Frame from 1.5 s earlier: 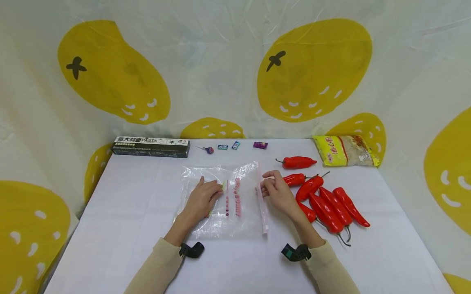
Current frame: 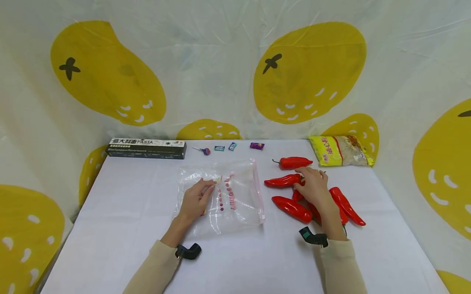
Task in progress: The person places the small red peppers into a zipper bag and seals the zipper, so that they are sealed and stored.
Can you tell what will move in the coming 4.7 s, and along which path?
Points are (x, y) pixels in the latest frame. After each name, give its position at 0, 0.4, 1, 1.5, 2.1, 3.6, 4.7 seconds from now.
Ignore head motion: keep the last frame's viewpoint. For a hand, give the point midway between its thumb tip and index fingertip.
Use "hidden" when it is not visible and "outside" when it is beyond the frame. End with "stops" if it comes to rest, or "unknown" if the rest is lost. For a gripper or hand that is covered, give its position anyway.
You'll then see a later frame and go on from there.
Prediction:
red pepper: (285, 181) (282, 180) (265, 188) (238, 213) (231, 220) stops
red pepper: (298, 194) (298, 194) (298, 194) (298, 194) (298, 194) (294, 187) (246, 192)
right hand: (300, 179) (298, 182) (280, 188) (259, 206) (264, 204) (306, 185) (262, 191)

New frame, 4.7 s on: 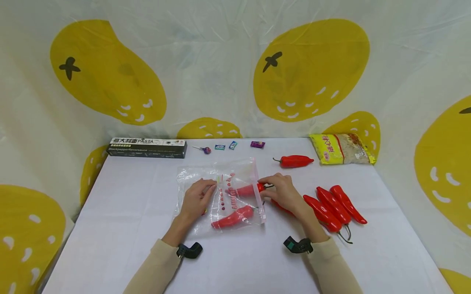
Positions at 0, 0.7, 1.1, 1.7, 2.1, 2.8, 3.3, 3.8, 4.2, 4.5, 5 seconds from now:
red pepper: (247, 191) (235, 198) (227, 210) stops
red pepper: (296, 161) (296, 161) (296, 161) (296, 161) (295, 158) (293, 157) (282, 178) (247, 186) (235, 192) (231, 194) (229, 194)
right hand: (263, 189) (253, 200) (263, 190) (286, 165) (285, 168) (302, 166) (297, 180) (260, 187) (250, 191) (245, 193) (269, 185)

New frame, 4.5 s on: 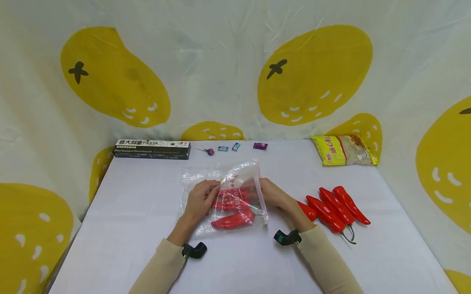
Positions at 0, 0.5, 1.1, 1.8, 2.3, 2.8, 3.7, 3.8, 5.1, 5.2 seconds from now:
red pepper: (306, 211) (306, 211) (294, 209) (284, 193) (248, 182) (233, 186) stops
red pepper: (325, 214) (325, 214) (325, 214) (325, 214) (325, 214) (325, 214) (325, 214) (325, 214) (318, 212) (316, 205)
right hand: (248, 193) (272, 185) (309, 209) (296, 198) (262, 182) (250, 180) (289, 187) (300, 191) (334, 218) (332, 212)

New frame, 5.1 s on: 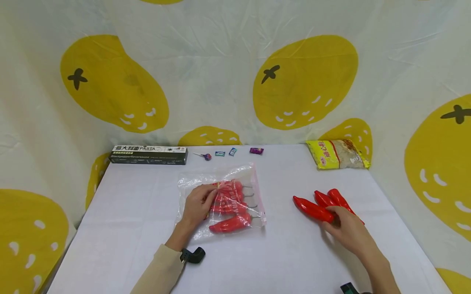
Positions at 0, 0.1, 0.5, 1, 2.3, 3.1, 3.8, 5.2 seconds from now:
red pepper: (314, 210) (312, 203) (286, 188) (266, 181) (227, 176) stops
red pepper: (325, 201) (325, 201) (325, 201) (325, 201) (325, 201) (325, 201) (332, 210) (310, 192)
right hand: (329, 219) (328, 213) (303, 195) (282, 184) (260, 180) (322, 193) (341, 215) (323, 200)

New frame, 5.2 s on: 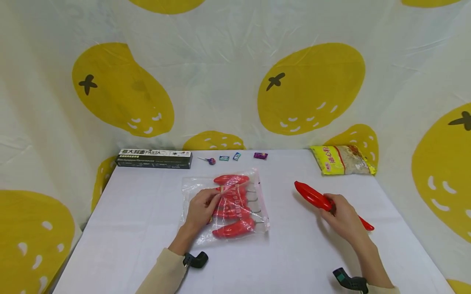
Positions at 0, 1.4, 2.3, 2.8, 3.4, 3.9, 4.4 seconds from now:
red pepper: (314, 197) (280, 179) (241, 189) (235, 192) stops
red pepper: (364, 223) (364, 223) (364, 223) (364, 223) (364, 223) (347, 212) (346, 211)
right hand: (327, 205) (294, 180) (258, 187) (261, 190) (317, 195) (346, 213) (348, 214)

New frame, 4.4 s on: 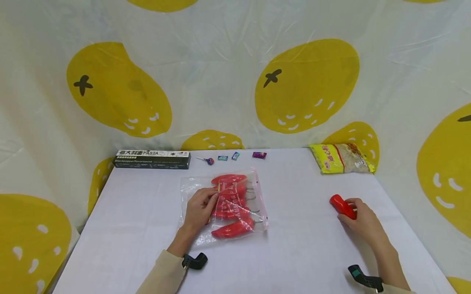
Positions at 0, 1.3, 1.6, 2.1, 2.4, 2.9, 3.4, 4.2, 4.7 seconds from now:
red pepper: (345, 208) (305, 201) (296, 198) (275, 200) (268, 203) (270, 205) (268, 203) (238, 208) (233, 208)
right hand: (348, 212) (309, 190) (302, 188) (286, 192) (279, 196) (281, 200) (281, 196) (259, 205) (269, 183)

